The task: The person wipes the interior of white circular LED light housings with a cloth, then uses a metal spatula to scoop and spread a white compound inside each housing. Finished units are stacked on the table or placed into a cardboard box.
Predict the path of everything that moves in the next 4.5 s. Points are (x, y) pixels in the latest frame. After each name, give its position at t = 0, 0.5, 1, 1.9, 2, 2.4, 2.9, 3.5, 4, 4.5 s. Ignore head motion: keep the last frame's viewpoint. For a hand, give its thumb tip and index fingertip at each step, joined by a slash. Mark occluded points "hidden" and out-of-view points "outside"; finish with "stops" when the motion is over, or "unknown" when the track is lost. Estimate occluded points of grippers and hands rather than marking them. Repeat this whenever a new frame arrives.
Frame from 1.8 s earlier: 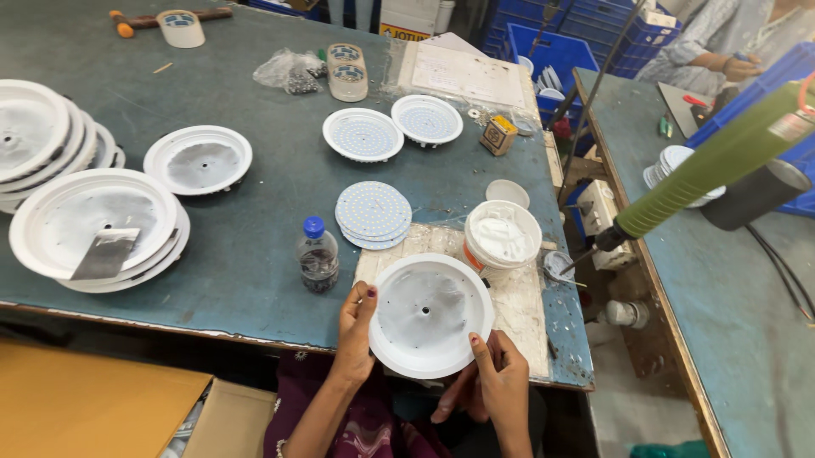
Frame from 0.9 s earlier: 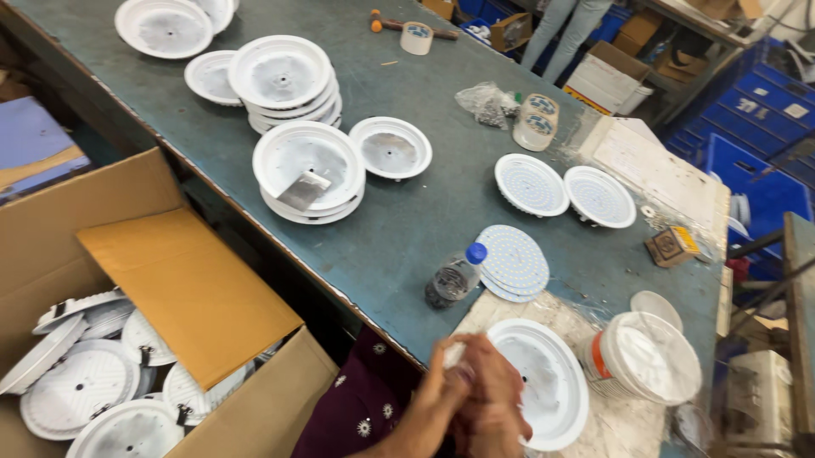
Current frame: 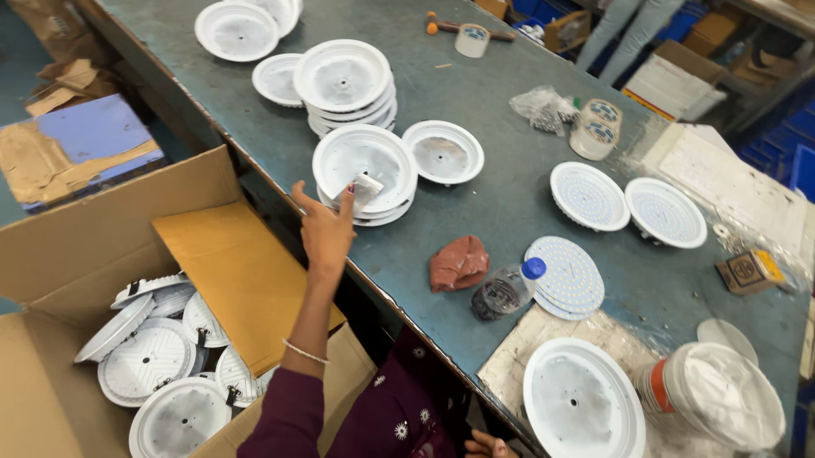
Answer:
white round light housing: (582, 401) (582, 401) (582, 401) (572, 419) (572, 417) (572, 418) (570, 417) (564, 420) (573, 418) (573, 420)
flat metal spatula: (362, 192) (337, 188) (577, 416) (590, 415) (587, 422) (579, 449) (560, 422) (556, 384) (751, 384) (734, 383)
left hand: (350, 198)/(306, 191) (338, 192)/(316, 178) (568, 426)/(551, 408) (562, 367)/(536, 370) (561, 365)/(535, 370) (560, 365)/(534, 371) (558, 361)/(537, 370) (554, 358)/(537, 368) stops
right hand: (479, 419)/(466, 416) (489, 450)/(474, 439) (572, 449)/(560, 422) (593, 451)/(594, 412) (588, 454)/(590, 419) outside/(577, 448) (570, 429)/(570, 422) (559, 393)/(563, 382) (775, 402)/(775, 385) (735, 386)/(730, 356)

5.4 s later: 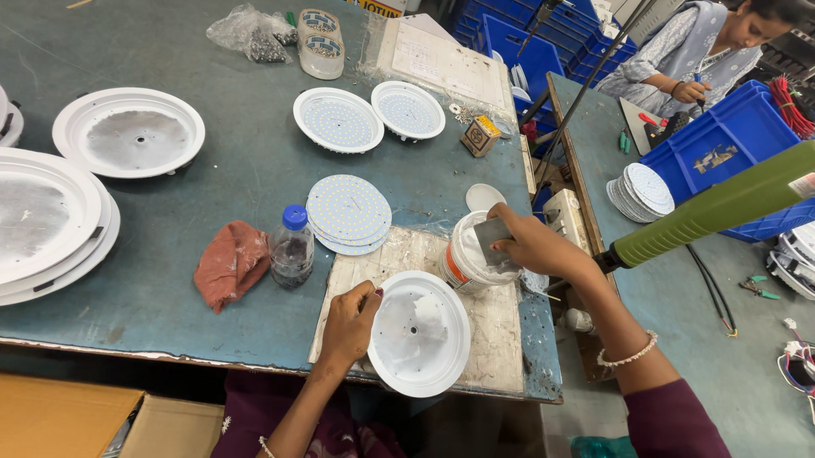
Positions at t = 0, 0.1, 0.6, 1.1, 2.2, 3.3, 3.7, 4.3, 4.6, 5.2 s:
white round light housing: (418, 332) (417, 333) (416, 333) (417, 331) (416, 337) (450, 347) (447, 342) (452, 348) (457, 345) (446, 350)
flat metal spatula: (494, 240) (497, 241) (500, 236) (500, 280) (454, 347) (451, 347) (435, 375) (460, 365) (457, 399) (456, 341)
left hand: (378, 291)/(367, 312) (379, 291)/(368, 312) (378, 291)/(367, 310) (379, 291)/(371, 307) (381, 296)/(381, 307) (432, 324)/(439, 297) (423, 306)/(435, 291) (434, 316)/(443, 296) (436, 328)/(443, 303) (418, 323)/(427, 301)
right hand: (491, 246)/(490, 218) (494, 244)/(496, 216) (494, 237)/(510, 220) (508, 288)/(503, 276) (456, 347)/(454, 339) (446, 353)/(444, 326) (447, 397)/(427, 382) (463, 373)/(457, 351) (450, 397)/(455, 368) (461, 352)/(453, 327)

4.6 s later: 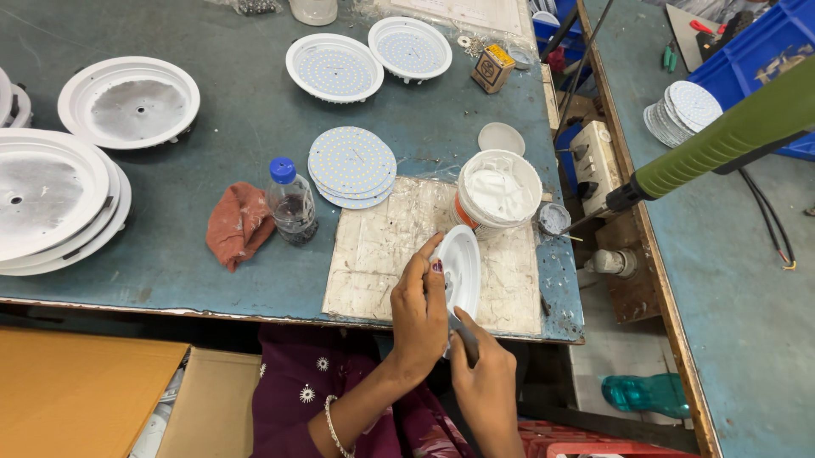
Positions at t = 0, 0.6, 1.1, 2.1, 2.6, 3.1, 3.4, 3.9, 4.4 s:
flat metal spatula: (463, 336) (461, 281) (475, 277) (460, 287) (467, 256) (470, 267) (441, 293) (490, 295) (453, 323)
left hand: (434, 266)/(442, 242) (416, 264)/(425, 242) (415, 264)/(424, 244) (415, 264)/(425, 249) (414, 268)/(422, 245) (410, 268)/(420, 249) (409, 264)/(423, 245) (406, 260)/(422, 247) (409, 267)/(421, 248)
right hand: (456, 334)/(461, 307) (467, 291)/(457, 267) (471, 285)/(462, 266) (461, 290)/(456, 268) (457, 261)/(460, 264) (464, 268)/(465, 262) (447, 300)/(430, 268) (487, 301)/(475, 275) (456, 332)/(452, 308)

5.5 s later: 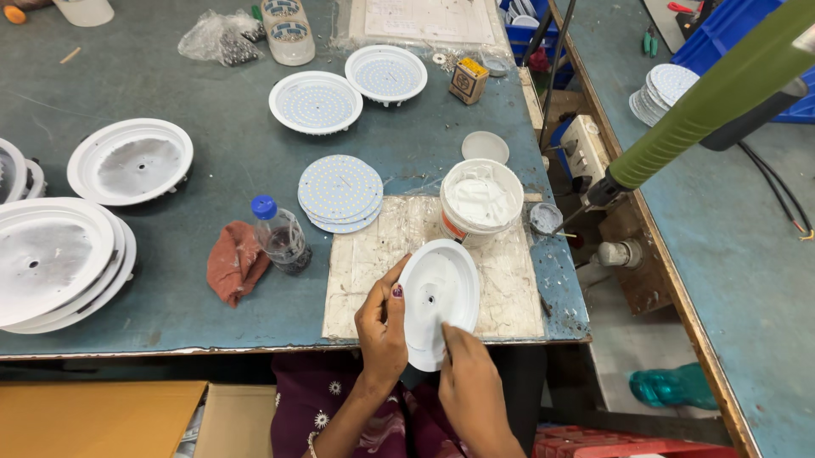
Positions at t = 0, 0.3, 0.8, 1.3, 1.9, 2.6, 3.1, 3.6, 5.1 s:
white round light housing: (437, 303) (444, 321) (440, 315) (464, 316) (450, 339) (416, 359) stops
flat metal spatula: (444, 338) (442, 290) (460, 361) (440, 352) (411, 343) (442, 313) (496, 290) (482, 182) (472, 186)
round LED circuit board: (340, 187) (340, 187) (340, 187) (340, 187) (340, 187) (340, 187) (332, 188) (395, 272) (378, 272)
left hand: (396, 289)/(407, 264) (393, 286)/(408, 268) (390, 279)/(408, 272) (387, 282)/(404, 267) (383, 270)/(396, 285) (368, 247)/(350, 234) (379, 184)/(308, 142) (345, 251)/(405, 229) (309, 267)/(388, 231)
right hand: (447, 353)/(446, 322) (446, 301)/(434, 279) (482, 359)/(441, 340) (438, 364)/(438, 326) (433, 355)/(411, 322) (442, 317)/(437, 306) (493, 294)/(495, 284) (485, 189)/(478, 162) (474, 187)/(476, 163)

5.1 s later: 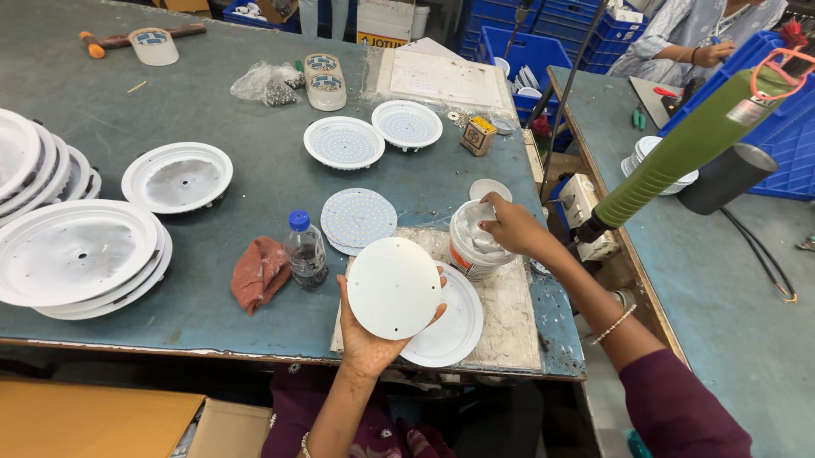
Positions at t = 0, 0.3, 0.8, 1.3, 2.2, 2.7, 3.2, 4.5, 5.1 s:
flat metal spatula: (481, 224) (484, 220) (489, 223) (471, 268) (476, 307) (487, 331) (474, 333) (488, 323) (471, 359)
round LED circuit board: (393, 288) (391, 286) (390, 290) (413, 296) (434, 322) (440, 327) (439, 325) (457, 338) (445, 333)
left hand: (333, 276)/(405, 252) (334, 274)/(402, 253) (340, 280)/(398, 258) (363, 284)/(412, 266) (404, 308)/(443, 304) (408, 311)/(445, 306) (410, 317)/(444, 307) (435, 329)/(456, 312) (411, 309)/(449, 307)
right hand: (483, 225)/(486, 205) (483, 220)/(493, 203) (491, 222)/(506, 206) (485, 289)/(479, 261) (478, 315)/(468, 291) (481, 332)/(473, 311) (472, 336)/(469, 318) (483, 326)/(479, 303) (469, 368)/(459, 340)

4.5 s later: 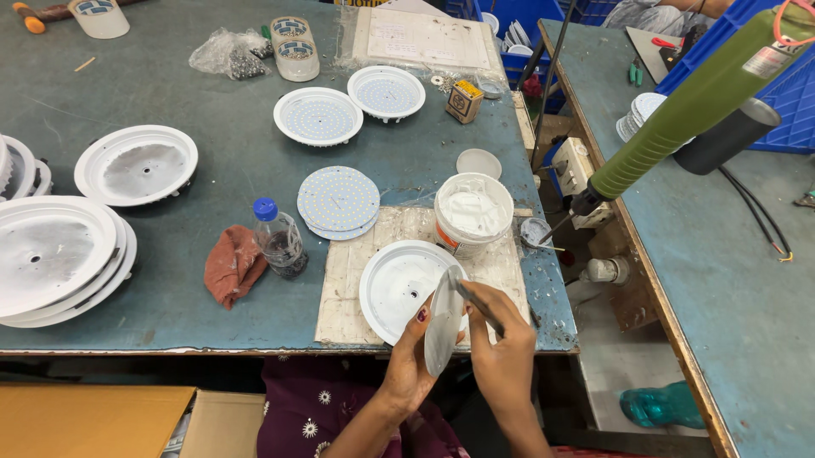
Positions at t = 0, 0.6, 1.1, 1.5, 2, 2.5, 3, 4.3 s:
flat metal spatula: (476, 303) (459, 342) (434, 365) (447, 314) (459, 318) (446, 340) (419, 342) (457, 327)
round LED circuit board: (444, 319) (432, 316) (414, 311) (416, 305) (411, 299) stops
left hand: (421, 312)/(444, 290) (394, 292)/(436, 287) (371, 283)/(418, 274) (373, 285)/(415, 271) (366, 288)/(411, 268) (384, 298)/(401, 269) (369, 294)/(414, 273) (375, 284)/(423, 266)
right hand: (470, 307)/(466, 282) (458, 351)/(445, 324) (439, 366)/(421, 351) (457, 325)/(445, 300) (458, 322)/(452, 300) (439, 345)/(435, 321) (439, 357)/(422, 331) (452, 329)/(449, 308)

